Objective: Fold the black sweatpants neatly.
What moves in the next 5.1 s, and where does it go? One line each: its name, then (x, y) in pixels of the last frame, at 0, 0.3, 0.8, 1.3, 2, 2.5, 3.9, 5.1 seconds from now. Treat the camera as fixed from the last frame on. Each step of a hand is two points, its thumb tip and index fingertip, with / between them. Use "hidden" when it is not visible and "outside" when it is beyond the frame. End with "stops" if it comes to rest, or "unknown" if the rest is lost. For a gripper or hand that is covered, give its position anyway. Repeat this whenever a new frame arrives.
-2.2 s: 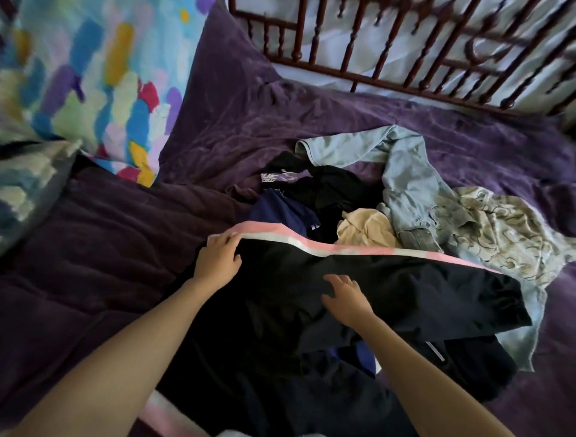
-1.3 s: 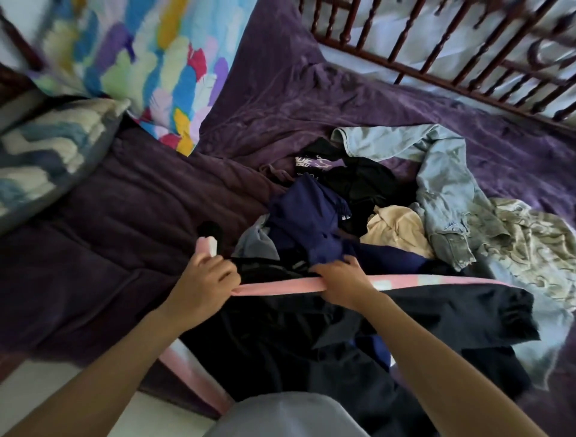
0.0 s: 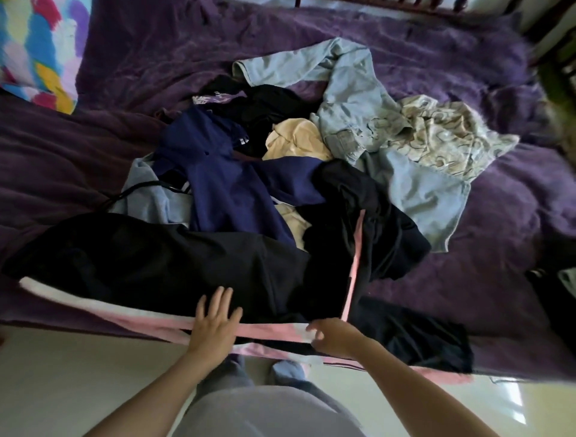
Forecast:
black sweatpants with pink and white stripes: (243, 279) (240, 284) (231, 282) (259, 291) (264, 299) (251, 298) (153, 279) (146, 269)
left hand: (220, 347)/(225, 332) (262, 368)/(273, 341) (290, 335)/(291, 331) (300, 352)/(294, 353) (277, 388)/(285, 373) (284, 356)/(292, 322) (46, 231)/(37, 210) (90, 251)/(94, 237)
right hand: (314, 339)/(306, 323) (356, 283)/(354, 266) (397, 252)/(397, 246) (462, 350)/(471, 371) (499, 356)/(485, 367) (471, 351)/(479, 346) (276, 292)/(285, 290) (220, 245)/(237, 216)

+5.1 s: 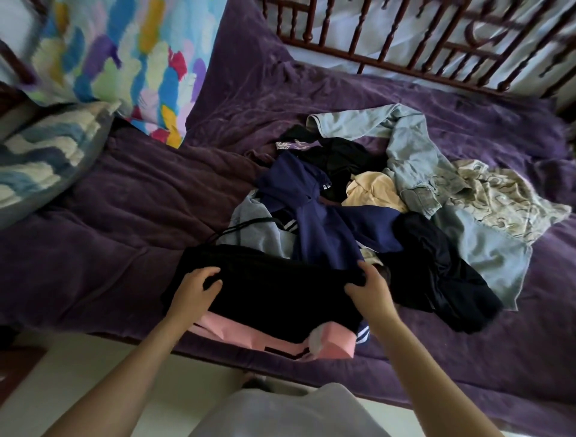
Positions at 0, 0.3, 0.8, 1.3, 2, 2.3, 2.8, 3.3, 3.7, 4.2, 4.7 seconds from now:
black sweatpants with pink and white stripes: (270, 302) (245, 290) (235, 283) (240, 285) (241, 270) (242, 266) (348, 244) (448, 279) (540, 271) outside outside
left hand: (219, 278)/(217, 266) (186, 254)/(197, 253) (192, 238)/(184, 223) (198, 382)/(211, 319) (216, 282)/(215, 275) (214, 309)/(210, 298) (349, 218)/(340, 206) (533, 260)/(505, 244) outside outside outside
right hand: (346, 287)/(355, 260) (190, 296)/(189, 257) (247, 345)/(246, 315) (259, 396)/(255, 342) (241, 360)/(242, 303) (269, 314)/(262, 299) (422, 243)/(418, 224) outside outside outside outside

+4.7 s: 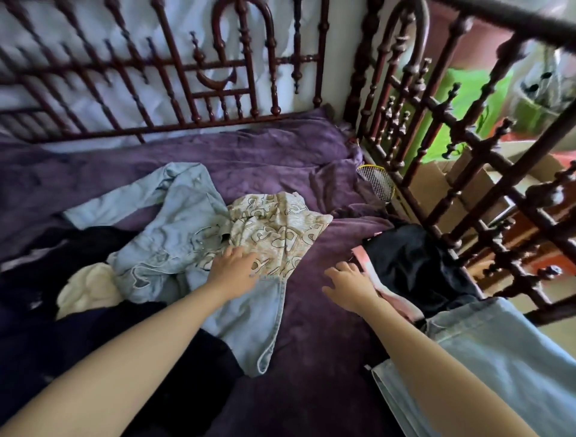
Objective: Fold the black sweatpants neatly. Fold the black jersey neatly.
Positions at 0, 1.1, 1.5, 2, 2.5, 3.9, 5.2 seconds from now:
black number 23 jersey with white sleeves: (176, 378) (176, 378) (176, 378) (174, 353) (111, 369) outside (80, 413)
left hand: (259, 271)/(258, 250) outside outside outside (39, 387)/(46, 348) unknown
right hand: (321, 283)/(325, 268) (113, 413)/(123, 377) (54, 434)/(86, 387) (96, 405)/(131, 380) (75, 337)/(65, 343) unknown

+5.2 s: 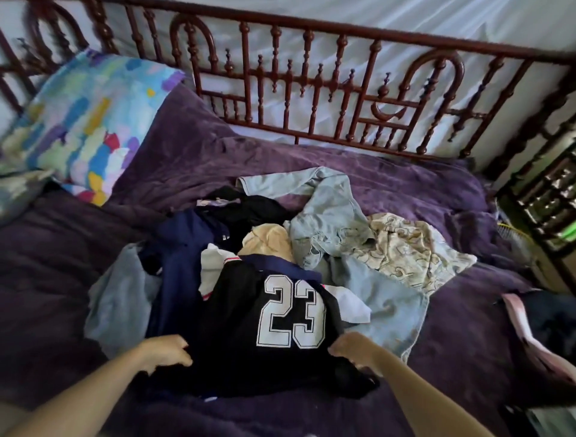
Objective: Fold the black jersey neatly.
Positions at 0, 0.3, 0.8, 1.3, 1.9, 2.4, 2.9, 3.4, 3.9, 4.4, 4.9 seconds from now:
black number 23 jersey with white sleeves: (275, 329) (270, 331) (275, 322) (267, 343) (268, 352) (270, 358) (282, 321) (296, 305) (290, 315) (287, 327) (288, 354)
left hand: (191, 363)/(190, 362) (230, 301)/(228, 294) (245, 290)/(246, 260) (212, 390)/(213, 366) (243, 324)/(243, 307) (231, 320)/(230, 315) (234, 242)/(237, 229) (271, 175)/(257, 157) (217, 363)/(194, 345) (199, 405)/(207, 393) outside
right hand: (330, 349)/(333, 356) (326, 317)/(328, 320) (310, 299)/(312, 274) (303, 389)/(301, 366) (296, 312)/(295, 300) (336, 347)/(335, 341) (416, 298)/(412, 288) (417, 231)/(435, 227) (337, 391)/(355, 378) (359, 413)/(359, 407) outside

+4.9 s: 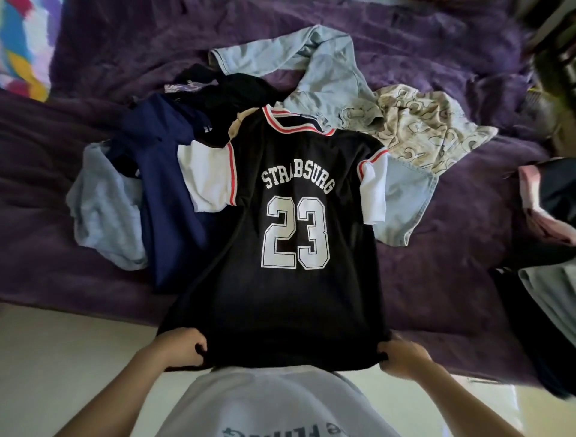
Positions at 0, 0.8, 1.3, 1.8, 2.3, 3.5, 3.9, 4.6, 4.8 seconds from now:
black number 23 jersey with white sleeves: (292, 243) (296, 236) (302, 216) (299, 224) (297, 220) (296, 219) (295, 217) (294, 200) (296, 203)
left hand: (205, 356)/(211, 344) (264, 221)/(262, 219) (240, 176)/(227, 170) (206, 184)/(198, 192) (146, 164)/(142, 163) (229, 181)/(228, 173) (227, 150)/(218, 143) (211, 117)/(212, 108) (197, 166)/(201, 150)
right hand: (378, 359)/(373, 350) (365, 220)/(367, 229) (434, 175)/(440, 179) (379, 201)/(397, 189) (392, 205)/(390, 211) (316, 218)/(320, 207) (355, 150)/(366, 138) (383, 141)/(381, 131) (391, 181)/(385, 166)

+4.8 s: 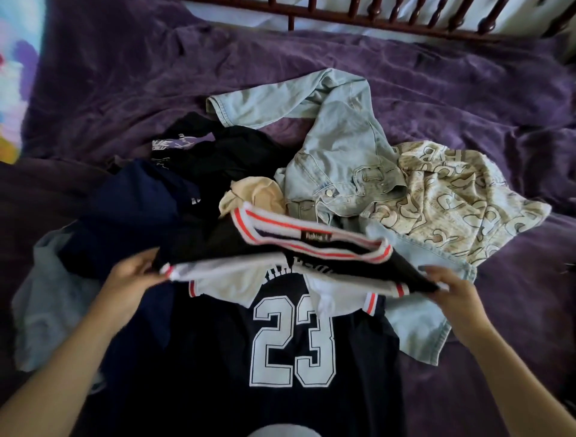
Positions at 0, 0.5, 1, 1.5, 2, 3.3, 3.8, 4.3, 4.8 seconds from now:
black number 23 jersey with white sleeves: (292, 338) (285, 355) (285, 373) outside outside (281, 430) (283, 419) (281, 401) (286, 386)
left hand: (168, 277)/(173, 259) (192, 302)/(189, 264) (183, 301)/(178, 288) outside outside (234, 432)/(222, 423) outside/(219, 403) outside/(261, 415) outside/(245, 419)
right hand: (420, 295)/(414, 284) (376, 311)/(378, 279) (400, 343)/(401, 325) outside outside outside/(302, 430) outside outside/(294, 422) outside/(310, 413)

